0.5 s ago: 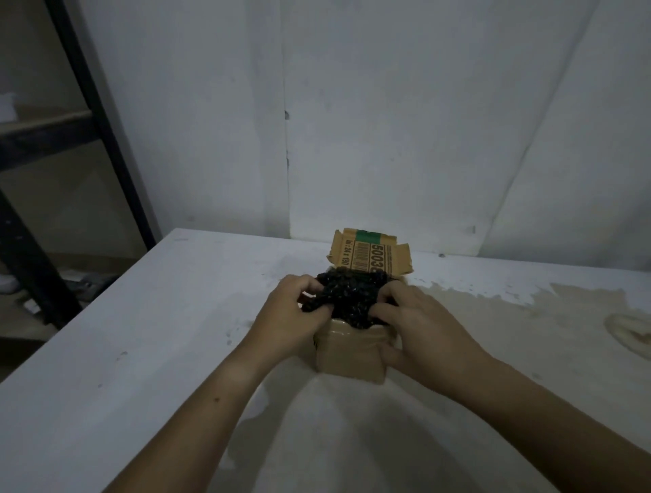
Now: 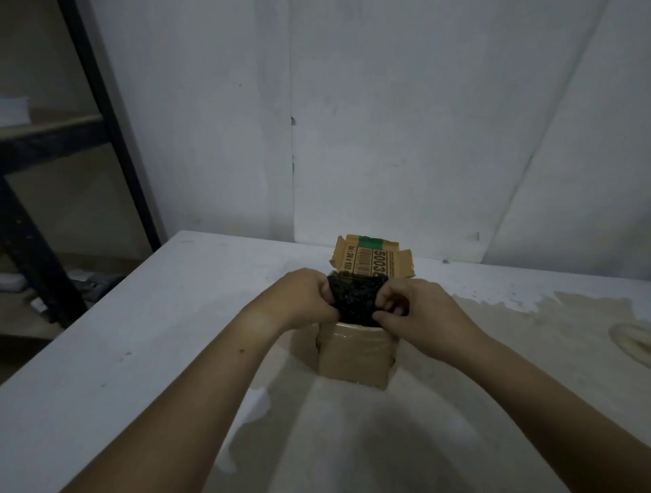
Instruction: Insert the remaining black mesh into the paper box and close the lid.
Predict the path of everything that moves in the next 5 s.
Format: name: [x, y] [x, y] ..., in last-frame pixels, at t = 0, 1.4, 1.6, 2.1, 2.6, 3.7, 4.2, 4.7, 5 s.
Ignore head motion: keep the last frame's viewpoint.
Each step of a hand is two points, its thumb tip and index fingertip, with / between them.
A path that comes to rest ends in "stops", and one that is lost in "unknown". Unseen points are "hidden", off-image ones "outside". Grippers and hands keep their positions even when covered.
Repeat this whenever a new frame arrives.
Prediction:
black mesh: [357, 298] [351, 294] [352, 293] [346, 307] [365, 301] [367, 303] [368, 305] [368, 305] hidden
left hand: [336, 314]/[328, 310] [339, 292]/[334, 284] [331, 299]/[318, 275] [331, 297]/[328, 300] [343, 304]/[338, 285] [338, 298]/[338, 265] [336, 258]/[346, 253] [330, 261]/[341, 258] [328, 292]/[354, 276]
right hand: [374, 312]/[378, 313] [354, 343]/[328, 317] [359, 347]/[331, 324] [340, 347]/[322, 300] [380, 309]/[374, 279] [401, 311]/[390, 310] [420, 270]/[417, 255] [411, 297]/[407, 282] [411, 302]/[404, 292]

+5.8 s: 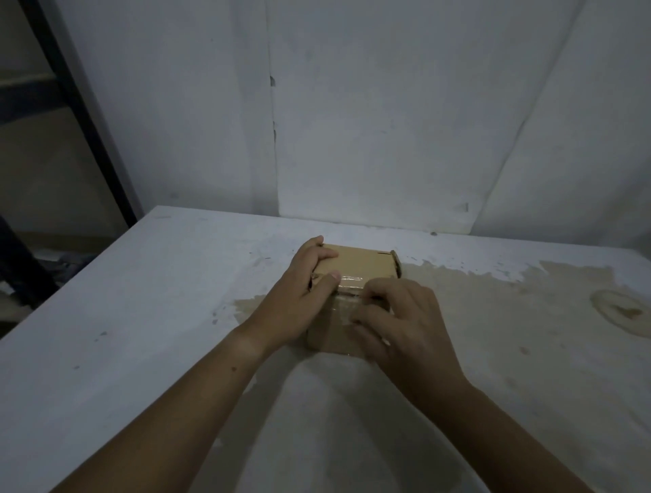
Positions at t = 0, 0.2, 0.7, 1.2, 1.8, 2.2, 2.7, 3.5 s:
left hand: [336, 273]/[341, 253] [335, 275]/[339, 254] [348, 311]/[338, 254] [347, 323]/[338, 253] [348, 323]/[343, 244] [332, 287]/[325, 254] [322, 275]/[322, 258] [332, 279]/[310, 246]
right hand: [357, 319]/[361, 316] [351, 331]/[353, 327] [347, 325]/[353, 326] [346, 318]/[404, 254] [348, 320]/[399, 241] [385, 302]/[394, 286] [378, 304]/[387, 294] [366, 313]/[418, 257]

